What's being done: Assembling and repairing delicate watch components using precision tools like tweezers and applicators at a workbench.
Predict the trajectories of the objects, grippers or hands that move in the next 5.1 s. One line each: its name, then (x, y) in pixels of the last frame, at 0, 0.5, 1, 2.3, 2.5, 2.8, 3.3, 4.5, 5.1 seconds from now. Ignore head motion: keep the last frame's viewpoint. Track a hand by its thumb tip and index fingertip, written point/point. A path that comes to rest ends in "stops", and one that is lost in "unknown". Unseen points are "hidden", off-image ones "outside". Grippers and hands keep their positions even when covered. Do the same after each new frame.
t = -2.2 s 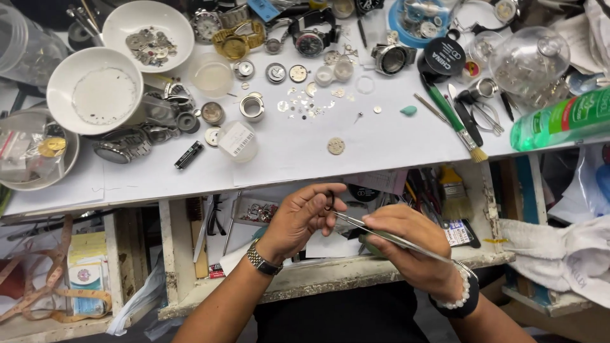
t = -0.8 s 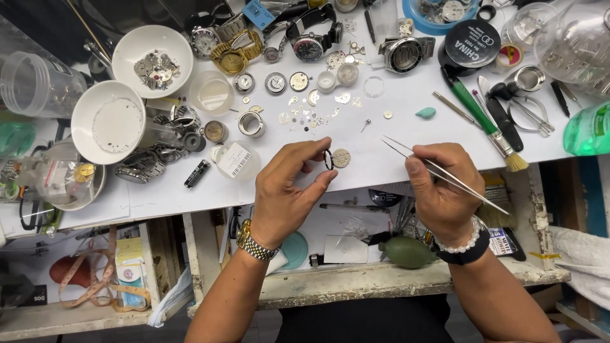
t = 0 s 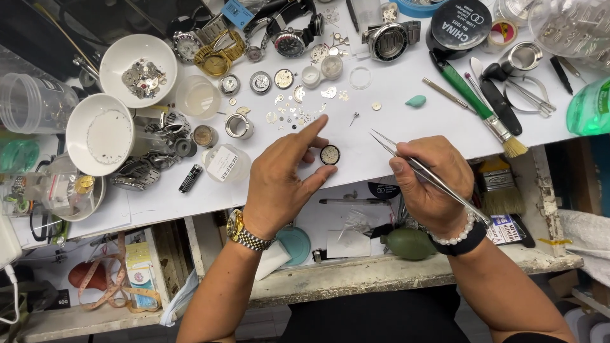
steel tweezers: (431, 177) (430, 178) (431, 177) (428, 179) (421, 180) (370, 181) (364, 181) (363, 179) (364, 187)
left hand: (332, 165)/(323, 119) (337, 168)/(310, 109) (331, 170)/(296, 113) (332, 167)/(313, 107) (323, 163)/(313, 107) (319, 159)/(315, 109) (320, 157)/(318, 111) (323, 158)/(326, 122) (328, 160)/(330, 126)
right hand: (394, 155)/(400, 148) (394, 156)/(399, 149) (394, 157)/(399, 150) (395, 160)/(398, 149) (394, 165)/(391, 149) (360, 168)/(343, 162) (354, 171)/(335, 159) (352, 168)/(342, 153) (351, 174)/(342, 156)

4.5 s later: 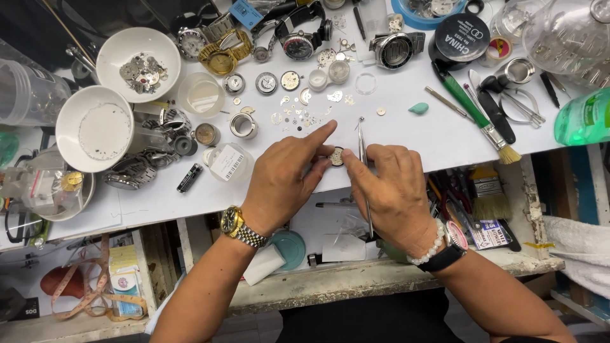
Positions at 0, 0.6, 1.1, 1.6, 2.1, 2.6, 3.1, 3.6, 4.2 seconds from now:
steel tweezers: (366, 181) (368, 189) (367, 183) (363, 179) (373, 180) (370, 189) (369, 187) (369, 187) (387, 195)
left hand: (328, 160)/(334, 124) (332, 162)/(337, 128) (331, 163)/(332, 132) (330, 161)/(333, 127) (325, 161)/(325, 121) (326, 156)/(330, 118) (330, 158)/(335, 118) (333, 164)/(335, 120) (343, 168)/(341, 124)
right hand: (356, 171)/(346, 156) (355, 176)/(346, 158) (351, 175)/(347, 156) (350, 168)/(342, 153) (361, 170)/(354, 150) (354, 179)/(345, 164) (353, 179)/(342, 161) (352, 180)/(339, 162) (370, 188)/(368, 164)

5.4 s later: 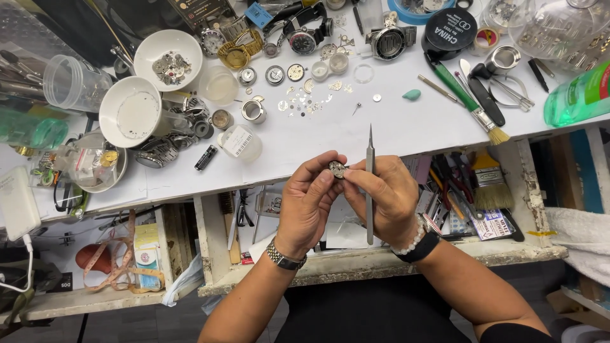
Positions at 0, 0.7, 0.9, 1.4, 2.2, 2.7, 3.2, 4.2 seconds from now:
steel tweezers: (370, 184) (390, 180) (374, 183) (383, 169) (395, 150) (353, 149) (380, 151) (381, 106)
black plastic spacer ring: (337, 170) (331, 170) (334, 177) (351, 166) (370, 143) (325, 146) (315, 144) (312, 142)
round watch movement: (337, 170) (331, 170) (334, 177) (351, 166) (370, 143) (325, 146) (315, 144) (312, 142)
cylindrical metal movement holder: (254, 111) (254, 111) (254, 111) (254, 111) (298, 141) (320, 147) (314, 146) (311, 144)
left hand: (329, 172)/(334, 152) (320, 173)/(322, 140) (319, 176)/(325, 145) (324, 177)/(317, 140) (302, 148)/(295, 98) (327, 166)/(294, 102) (328, 165)/(288, 99) (325, 155)/(298, 100)
right hand: (344, 175)/(344, 173) (345, 192)/(366, 163) (334, 196)/(350, 164) (345, 176)/(359, 151) (362, 150)/(380, 130) (320, 151)/(333, 130) (349, 148)/(360, 126) (365, 101)/(358, 95)

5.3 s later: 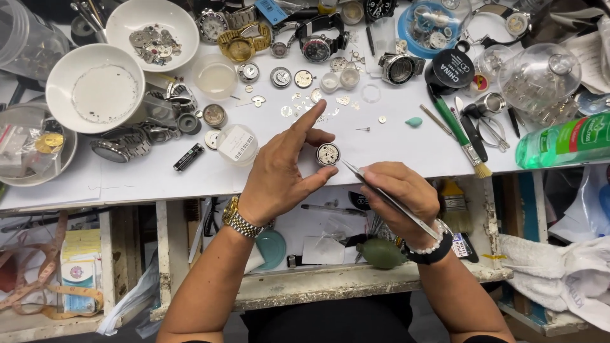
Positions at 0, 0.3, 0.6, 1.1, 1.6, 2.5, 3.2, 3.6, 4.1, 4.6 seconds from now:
steel tweezers: (391, 200) (388, 198) (385, 197) (404, 182) (394, 183) (387, 187) (405, 170) (411, 171) (412, 173) (373, 187)
left hand: (333, 171)/(322, 103) (335, 168)/(324, 102) (335, 167)/(322, 103) (337, 167)/(314, 103) (332, 166)/(318, 101) (328, 165)/(320, 99) (332, 164)/(308, 101) (328, 162)/(311, 100) (330, 162)/(316, 100) (329, 159)/(321, 100)
right hand: (360, 189)/(365, 177) (358, 188)/(361, 177) (357, 185)/(358, 175) (377, 172)/(381, 157) (368, 175)/(370, 161) (361, 179)/(360, 167) (375, 165)/(376, 157) (382, 160)/(385, 154) (387, 163)/(389, 154) (355, 179)/(350, 156)

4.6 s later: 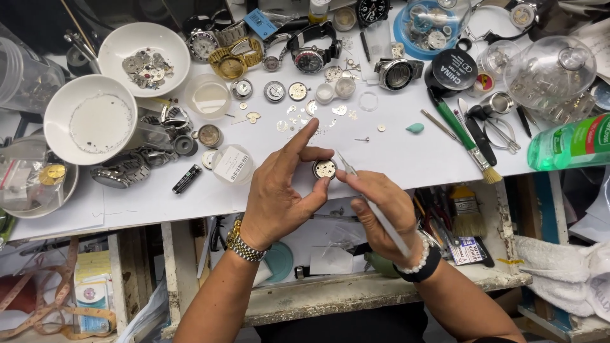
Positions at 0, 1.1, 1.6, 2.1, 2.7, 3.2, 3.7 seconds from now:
steel tweezers: (374, 206) (407, 147) (380, 161) stops
left hand: (326, 179)/(314, 121) (332, 177)/(312, 126) (332, 177)/(313, 123) (338, 181)/(318, 128) (343, 183)/(324, 135) (342, 180)/(326, 134) (347, 185)/(327, 136)
right hand: (354, 199)/(348, 176) (410, 156)/(418, 137) (388, 162)/(384, 155) (385, 165)/(386, 147) (380, 162)/(386, 146) stops

